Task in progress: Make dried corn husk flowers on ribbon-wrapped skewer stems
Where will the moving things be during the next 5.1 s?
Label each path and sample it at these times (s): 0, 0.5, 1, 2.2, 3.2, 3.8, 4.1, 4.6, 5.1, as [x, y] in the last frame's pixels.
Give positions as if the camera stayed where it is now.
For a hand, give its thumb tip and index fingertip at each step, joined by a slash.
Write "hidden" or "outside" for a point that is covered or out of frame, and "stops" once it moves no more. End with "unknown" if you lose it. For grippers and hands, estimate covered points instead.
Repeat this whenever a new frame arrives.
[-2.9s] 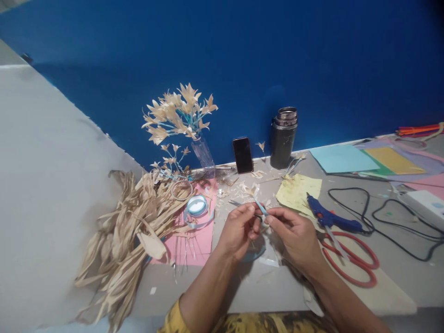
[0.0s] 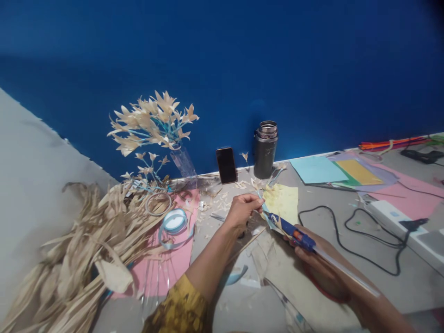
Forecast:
corn husk flower with blue ribbon-wrapped stem: [261, 199] [261, 196] [257, 193] [264, 197] [261, 207] [252, 212] [251, 213] [247, 218] [245, 223]
left hand: [266, 200]/[264, 205] [266, 200]/[263, 205] [263, 196]/[257, 200] [268, 197]/[266, 197] [264, 201]/[265, 205] [266, 222]/[261, 231] [259, 226]/[258, 232] [253, 225]/[256, 237] [251, 227]/[249, 238]

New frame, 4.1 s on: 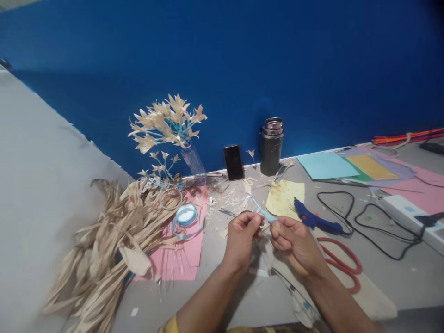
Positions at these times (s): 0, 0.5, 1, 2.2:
corn husk flower with blue ribbon-wrapped stem: [257, 205] [253, 209] [252, 215] [268, 198]
left hand: [265, 217]/[264, 223] [259, 215]/[262, 227] [258, 218]/[256, 229] [271, 204]/[269, 207]
right hand: [273, 224]/[273, 229] [268, 226]/[268, 233] [270, 225]/[264, 230] [330, 227]/[311, 215]

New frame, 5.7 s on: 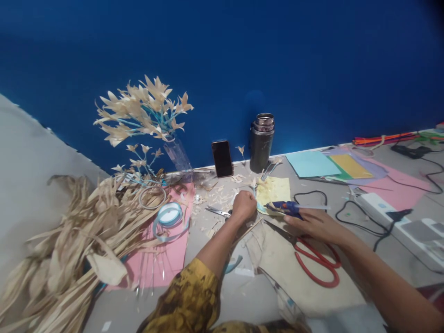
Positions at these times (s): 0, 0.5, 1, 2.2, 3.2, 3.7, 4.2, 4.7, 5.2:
corn husk flower with blue ribbon-wrapped stem: [256, 199] [250, 184] [246, 179] [228, 190] [234, 195] [234, 196] [222, 197] [234, 196] [227, 202]
blue hot glue gun: [286, 208] [298, 209] [289, 218] stops
left hand: [253, 205]/[257, 206] [252, 188]/[250, 193] [253, 185]/[249, 193] [232, 210]/[234, 214] [233, 221]/[234, 227] [205, 227]/[202, 253] [244, 220]/[234, 224] [230, 220]/[233, 230] [240, 222]/[233, 226]
right hand: [286, 217]/[292, 219] [296, 218]/[296, 219] [282, 210]/[278, 216] [235, 224]/[240, 235] [234, 233]/[240, 240] [238, 228]/[241, 233] [245, 224]/[245, 230] [243, 224]/[244, 232] [250, 223]/[251, 232]

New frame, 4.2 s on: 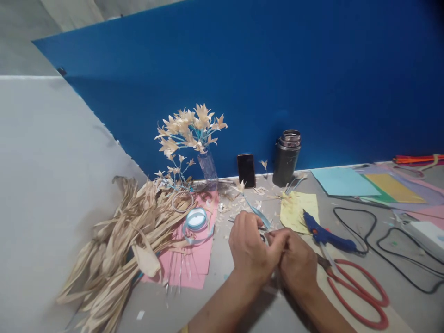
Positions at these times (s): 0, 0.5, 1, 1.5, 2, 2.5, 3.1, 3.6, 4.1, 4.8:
corn husk flower with blue ribbon-wrapped stem: [250, 205] [262, 205] [255, 210] [256, 207] [251, 212] [262, 215] [263, 217] [250, 218] [256, 225] [248, 225]
left hand: [273, 230]/[264, 231] [258, 227]/[261, 238] [268, 231]/[262, 234] [263, 226]/[257, 237] [263, 228]/[263, 238] [269, 232]/[265, 243] [265, 234]/[261, 244] [260, 238]/[255, 237] [264, 244]/[258, 249] [259, 249]/[255, 258]
right hand: [272, 234]/[272, 241] [271, 234]/[271, 242] [278, 234]/[278, 244] [272, 235]/[273, 245] [268, 240]/[265, 251] [272, 249]/[273, 263] [268, 251]/[270, 260] [265, 247]/[268, 259] [266, 258]/[271, 275] [258, 259]/[261, 279]

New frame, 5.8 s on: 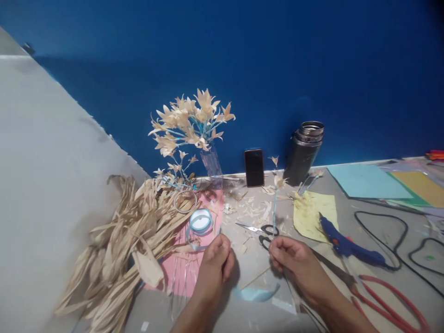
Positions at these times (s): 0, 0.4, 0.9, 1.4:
corn husk flower with blue ribbon-wrapped stem: [275, 209] [267, 209] [257, 212] [266, 221]
left hand: [229, 237]/[229, 257] [238, 242]/[237, 250] [266, 235]/[262, 239] unknown
right hand: [269, 247]/[273, 257] [269, 246]/[271, 255] [262, 257]/[265, 267] [266, 249]/[265, 258]

